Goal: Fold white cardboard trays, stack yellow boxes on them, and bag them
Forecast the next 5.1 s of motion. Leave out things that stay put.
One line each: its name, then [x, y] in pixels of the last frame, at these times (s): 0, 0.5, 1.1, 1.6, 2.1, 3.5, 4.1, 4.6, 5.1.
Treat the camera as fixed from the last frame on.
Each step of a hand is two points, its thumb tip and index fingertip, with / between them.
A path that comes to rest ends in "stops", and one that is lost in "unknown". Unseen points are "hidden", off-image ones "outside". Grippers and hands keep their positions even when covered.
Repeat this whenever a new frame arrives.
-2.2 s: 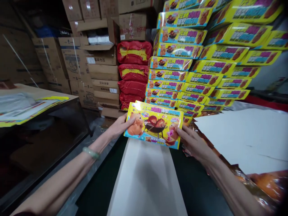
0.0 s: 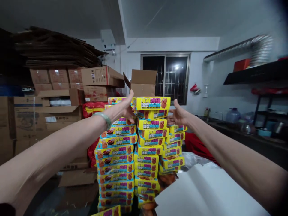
yellow snack box: [153, 103] [159, 100] outside outside outside outside outside hidden hidden
yellow snack box: [152, 114] [157, 113] [156, 175] outside outside outside outside outside outside
yellow snack box: [152, 124] [156, 122] [168, 162] outside outside outside outside outside outside
left hand: [134, 87]/[141, 102] [142, 92]/[150, 107] outside outside unknown
right hand: [175, 99]/[163, 113] [172, 97]/[161, 107] outside outside unknown

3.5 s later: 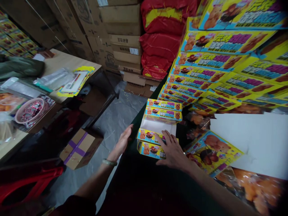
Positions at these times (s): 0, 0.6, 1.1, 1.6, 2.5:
yellow snack box: [153, 151] [160, 155] [163, 161] stops
yellow snack box: [153, 137] [163, 139] [186, 142] [186, 142] [163, 152]
yellow snack box: [212, 154] [212, 154] [212, 154] [210, 160] [165, 131]
left hand: [132, 131]/[135, 127] [148, 134]/[146, 133] [154, 163]/[171, 138] [154, 169]/[168, 142] [156, 170]/[169, 150]
right hand: [158, 161]/[155, 134] [173, 153]/[182, 144] [209, 162]/[215, 163] [221, 161]/[225, 160] [165, 136]/[160, 122]

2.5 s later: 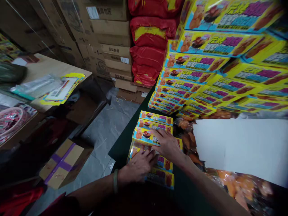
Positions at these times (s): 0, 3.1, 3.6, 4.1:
yellow snack box: [157, 178] [157, 178] [157, 178] [147, 168]
yellow snack box: [153, 161] [148, 158] stops
white cardboard tray: [133, 146] [129, 144] [131, 140] [130, 141]
left hand: [149, 179]/[160, 157] [124, 158]/[126, 163] [129, 158]/[130, 162] [129, 155]/[130, 159]

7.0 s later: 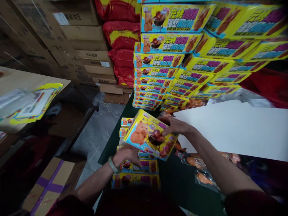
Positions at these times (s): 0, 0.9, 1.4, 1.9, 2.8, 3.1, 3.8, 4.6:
yellow snack box: [143, 155] [137, 153] stops
yellow snack box: [151, 135] [136, 135] [133, 137] [131, 142] [139, 139] [139, 139] [142, 138] [142, 138]
left hand: [141, 167]/[142, 152] [145, 173]/[143, 148] [145, 175]/[143, 152] [124, 132]/[123, 129] [126, 133]/[122, 129] [125, 130]/[118, 122] [141, 136]/[138, 124] [125, 157]/[119, 142]
right hand: [164, 134]/[155, 122] [145, 135]/[141, 120] [141, 144]/[138, 130] [140, 142]/[141, 130] [151, 140]/[151, 139] [154, 137]/[156, 135] [148, 134]/[152, 124] [148, 169]/[147, 153]

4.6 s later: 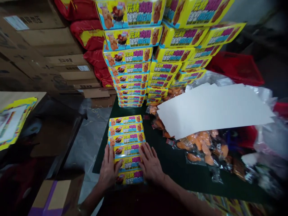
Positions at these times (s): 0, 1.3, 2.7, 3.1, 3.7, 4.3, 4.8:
clear plastic bag: hidden outside hidden hidden [135, 117] [126, 109] [51, 143]
right hand: [141, 164]/[139, 149] outside unknown

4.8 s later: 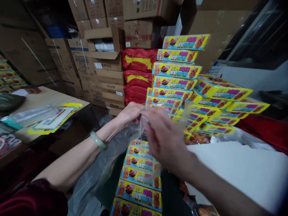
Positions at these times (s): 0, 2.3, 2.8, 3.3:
clear plastic bag: [122, 147] [114, 123] [117, 125] [117, 117]
left hand: [144, 110]/[143, 116] [96, 122]/[99, 117] [100, 131]/[101, 125] [118, 144]/[118, 139]
right hand: [149, 117]/[142, 108] [125, 101]/[127, 114] [123, 105]/[126, 115] [127, 103]/[122, 104]

